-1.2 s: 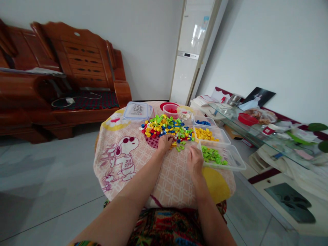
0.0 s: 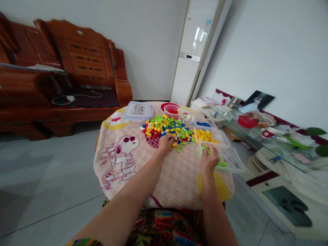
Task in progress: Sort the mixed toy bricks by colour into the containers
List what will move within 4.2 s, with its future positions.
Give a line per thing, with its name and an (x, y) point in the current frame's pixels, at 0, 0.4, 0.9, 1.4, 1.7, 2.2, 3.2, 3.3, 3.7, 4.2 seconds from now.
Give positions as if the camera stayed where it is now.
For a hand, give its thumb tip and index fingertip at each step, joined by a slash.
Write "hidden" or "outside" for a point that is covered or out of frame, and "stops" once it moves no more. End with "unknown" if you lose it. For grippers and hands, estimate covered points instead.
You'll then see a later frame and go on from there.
green toy brick: (183, 143) (183, 143) (183, 144) (189, 146) (208, 149) hidden hidden hidden hidden hidden
green toy brick: hidden hidden hidden (182, 144) (182, 144) (182, 144) (183, 146) (185, 146) (208, 146) hidden
right hand: (206, 149)/(205, 144) (194, 149)/(191, 143) (185, 147)/(182, 144) (191, 148)/(187, 144) (207, 148)/(205, 143) (189, 147)/(185, 141) (186, 148)/(182, 144) (187, 148)/(184, 143) (206, 147)/(205, 141) (181, 152)/(176, 145)

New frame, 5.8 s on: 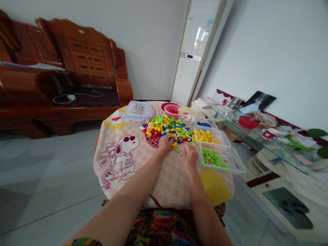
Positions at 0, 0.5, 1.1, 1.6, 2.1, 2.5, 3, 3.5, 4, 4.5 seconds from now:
green toy brick: (177, 150) (177, 151) (184, 148) hidden hidden hidden hidden hidden hidden hidden
right hand: (184, 149)/(181, 147) (179, 153)/(177, 152) (187, 150)/(184, 147) (199, 149)/(197, 143) (186, 144)/(186, 138) (185, 146)/(183, 142) (185, 145)/(183, 142) (187, 142)/(188, 137) (186, 137)/(187, 130) (184, 140)/(180, 135)

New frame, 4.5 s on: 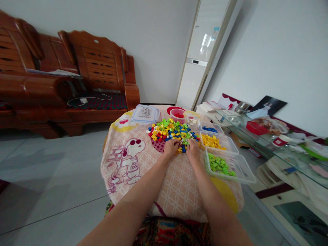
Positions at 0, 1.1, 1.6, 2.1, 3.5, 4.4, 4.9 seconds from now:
green toy brick: hidden hidden hidden (188, 148) (193, 157) hidden hidden
right hand: (189, 145)/(185, 140) (197, 152)/(194, 148) (198, 149)/(195, 143) (188, 150)/(187, 145) (193, 159)/(190, 156) (228, 160)/(226, 158) (216, 155)/(212, 155)

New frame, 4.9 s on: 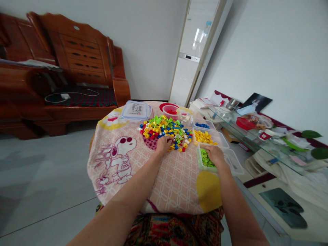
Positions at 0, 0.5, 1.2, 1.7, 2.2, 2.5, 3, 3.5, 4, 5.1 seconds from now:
right hand: (209, 150)/(205, 151) (212, 149)/(209, 149) (187, 145)/(183, 144) (180, 146)/(176, 143) (182, 148)/(179, 144) (196, 149)/(193, 146) (189, 145)/(187, 140) (176, 142)/(175, 140) (184, 146)/(181, 143) (185, 150)/(181, 147)

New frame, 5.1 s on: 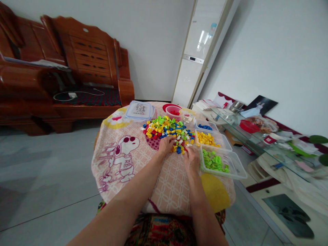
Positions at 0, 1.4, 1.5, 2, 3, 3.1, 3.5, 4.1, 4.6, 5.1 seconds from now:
green toy brick: hidden (184, 146) (191, 146) (206, 153) hidden hidden hidden hidden hidden hidden
green toy brick: hidden hidden hidden hidden hidden hidden hidden hidden (181, 135) (183, 147)
right hand: (187, 151)/(184, 148) (186, 148)/(183, 147) (193, 148)/(189, 147) (205, 149)/(202, 147) (181, 144)/(178, 143) (182, 143)/(181, 143) (195, 147)/(193, 146) (195, 144)/(195, 138) (182, 138)/(179, 133) (185, 147)/(181, 145)

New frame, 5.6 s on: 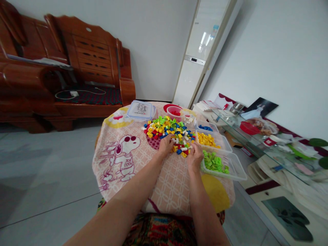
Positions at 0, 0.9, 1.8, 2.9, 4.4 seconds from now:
green toy brick: hidden hidden hidden (180, 144) (213, 154)
right hand: (194, 149)/(190, 144) (184, 148)/(181, 147) (190, 149)/(188, 144) (181, 146)/(177, 145) (210, 151)/(209, 148)

